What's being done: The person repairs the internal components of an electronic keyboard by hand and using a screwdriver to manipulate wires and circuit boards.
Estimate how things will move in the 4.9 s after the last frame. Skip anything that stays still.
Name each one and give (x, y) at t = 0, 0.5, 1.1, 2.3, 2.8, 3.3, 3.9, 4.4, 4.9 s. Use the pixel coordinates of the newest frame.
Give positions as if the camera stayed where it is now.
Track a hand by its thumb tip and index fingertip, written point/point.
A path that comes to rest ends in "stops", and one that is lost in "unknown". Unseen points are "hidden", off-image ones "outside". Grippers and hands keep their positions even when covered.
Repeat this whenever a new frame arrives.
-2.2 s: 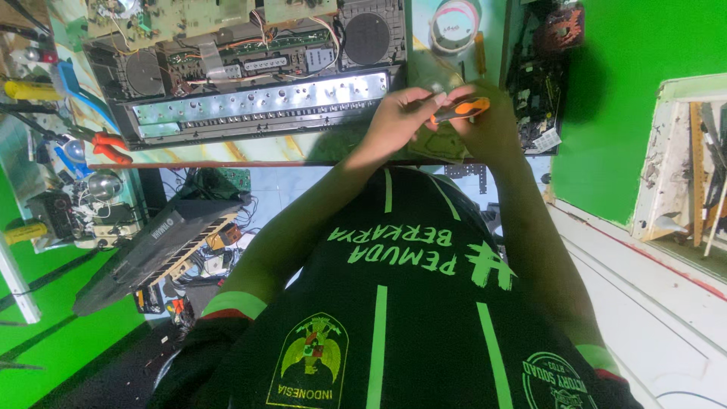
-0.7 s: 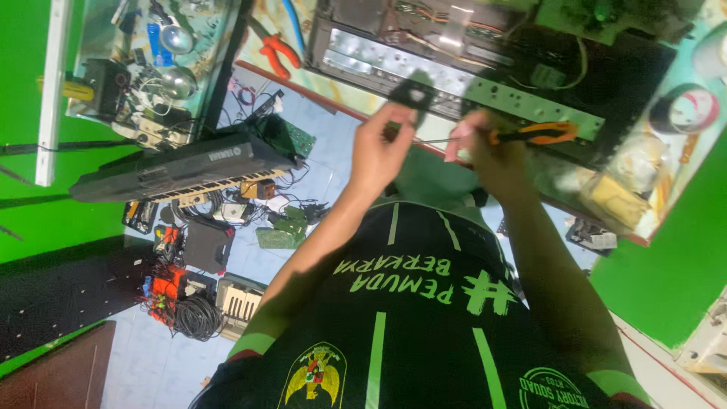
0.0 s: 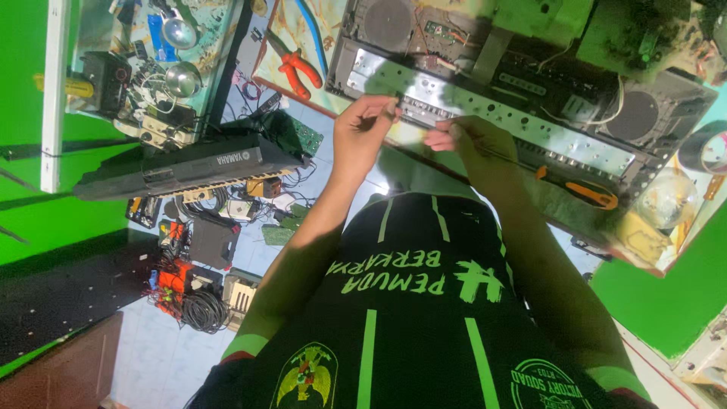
orange and black screwdriver: (534, 169) (499, 150) (458, 113) (505, 105) (505, 85) (504, 90) (502, 93) (496, 98) (504, 96)
left hand: (392, 110)/(394, 102) (389, 101)/(394, 97) (390, 106)/(385, 120) (467, 106)/(456, 132) (475, 100)/(462, 122) (474, 105)/(462, 124) (473, 108)/(462, 127) (479, 121)/(462, 129) (479, 112)/(466, 128)
right hand: (455, 127)/(438, 127) (419, 119)/(417, 116) (392, 133)/(399, 119) (485, 132)/(486, 127) (494, 112)/(496, 115) (495, 111)/(495, 118) (501, 110)/(498, 114) (499, 113)/(499, 112) (501, 118)/(500, 117)

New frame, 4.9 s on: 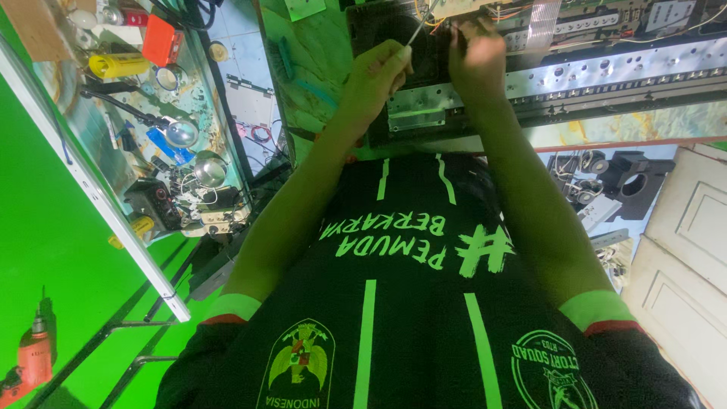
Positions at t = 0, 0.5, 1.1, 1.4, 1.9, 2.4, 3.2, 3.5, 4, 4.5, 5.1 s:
orange and black screwdriver: (427, 16) (422, 18) (464, 14) (530, 76) (576, 110) (586, 40) (525, 9) (504, 7) (495, 23) stops
left hand: (411, 49)/(410, 70) (397, 49)/(406, 72) (411, 65)/(415, 82) (426, 94)/(429, 88) (415, 70)/(419, 67) (416, 19)/(411, 44) outside outside outside stops
right hand: (454, 32)/(455, 30) (452, 37)/(453, 38) (458, 79)/(447, 51) (456, 87)/(453, 82) (455, 77)/(452, 74) (444, 42)/(444, 30) outside outside outside stops

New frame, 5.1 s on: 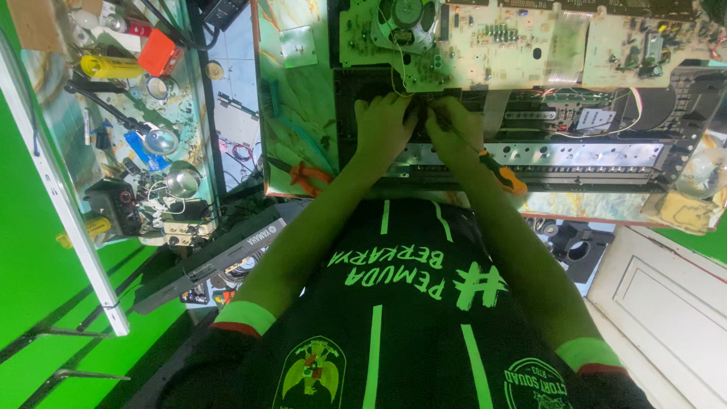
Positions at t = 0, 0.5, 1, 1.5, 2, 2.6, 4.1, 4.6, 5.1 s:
orange and black screwdriver: (480, 153) (472, 158) (472, 158) (473, 154) (477, 154) (475, 131) (446, 87) (456, 69) (458, 62)
left hand: (415, 114)/(412, 94) (415, 113)/(411, 96) (416, 112)/(414, 100) (414, 107)/(412, 102) (413, 107)/(411, 101) (414, 110)/(413, 100) (439, 90)/(442, 69) (451, 82)/(458, 58) (453, 77)/(466, 46)
right hand: (428, 114)/(430, 109) (426, 117)/(427, 106) (425, 119)/(427, 112) (424, 117)/(429, 111) (424, 118)/(428, 113) (423, 109)/(427, 109) (427, 107)/(432, 104) (466, 78)/(465, 48) (460, 71)/(465, 40)

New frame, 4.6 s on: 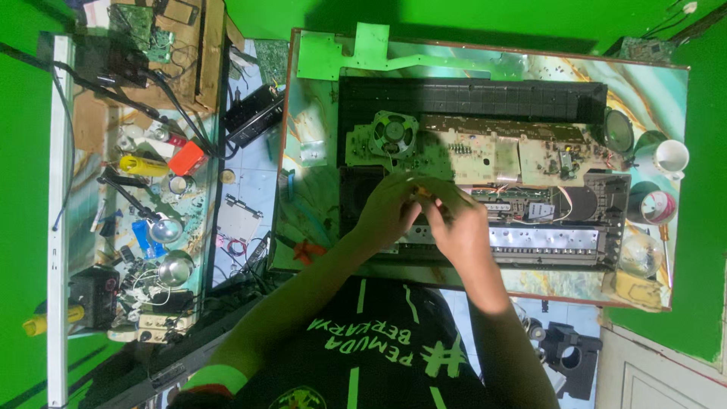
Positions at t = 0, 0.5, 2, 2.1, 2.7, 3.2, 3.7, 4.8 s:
left hand: (419, 200)/(423, 184) (420, 195)/(429, 175) (417, 191)/(419, 173) stops
right hand: (428, 198)/(426, 179) (424, 194)/(426, 174) (422, 193)/(417, 171) (421, 194)/(420, 169) (411, 189)/(414, 169) (414, 182)/(418, 170) (413, 189)/(420, 172) (415, 199)/(419, 180)

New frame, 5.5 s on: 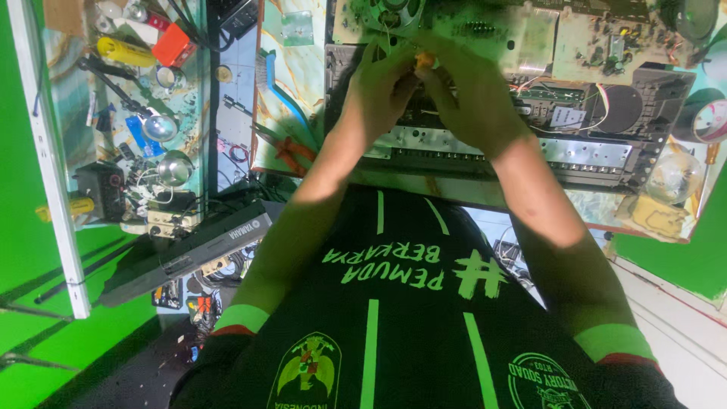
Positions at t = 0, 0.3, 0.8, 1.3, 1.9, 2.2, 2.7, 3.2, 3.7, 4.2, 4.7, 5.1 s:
orange and black screwdriver: (424, 61) (411, 78) (417, 74) (356, 108) (366, 126) (428, 96) (513, 148) (513, 150) (521, 125) (584, 107) (583, 101) (592, 100)
left hand: (418, 76)/(422, 58) (417, 87)/(421, 69) (418, 89)/(420, 68) (335, 87)/(347, 87) (385, 132)/(395, 134) (429, 125)/(424, 141) (495, 162)/(483, 167) (492, 162)/(486, 167) (518, 141)/(489, 148) (571, 129)/(553, 131) (579, 126)/(559, 133) (591, 126)/(569, 131)
right hand: (421, 71)/(418, 44) (408, 75)/(407, 58) (427, 95)/(434, 56) (422, 147)/(418, 134) (439, 183)/(430, 184) (468, 197)/(465, 202) (535, 199)/(536, 197) (543, 204)/(545, 204) (584, 166)/(587, 163) (630, 138)/(628, 131) (603, 135)/(602, 135) (607, 130)/(604, 130)

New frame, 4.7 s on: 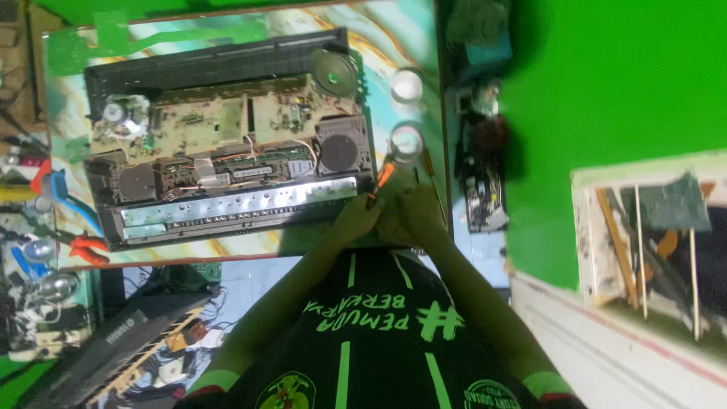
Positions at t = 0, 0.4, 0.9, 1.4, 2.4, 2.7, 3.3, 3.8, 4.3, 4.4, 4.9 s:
orange and black screwdriver: (382, 181) (386, 180) (388, 187) (395, 199) (326, 234) (296, 247) (272, 278) (252, 276) (247, 278) (248, 288) (261, 331)
left hand: (382, 202)/(374, 208) (390, 202)/(380, 206) (392, 206)/(382, 211) (380, 191)/(381, 215) (324, 236)/(332, 232) (291, 241)/(296, 246) (229, 286)/(229, 285) (179, 288)/(178, 286) (182, 277)/(186, 272) (182, 273)/(188, 269) (169, 273)/(182, 266)
right hand: (404, 206)/(405, 206) (407, 201)/(406, 201) (403, 203)/(404, 199) (406, 202)/(405, 192) (336, 233)/(338, 229) (302, 258)/(297, 246) (252, 291)/(253, 285) (216, 287)/(216, 288) (181, 299)/(184, 292) (183, 298)/(182, 288) (191, 295)/(193, 286)

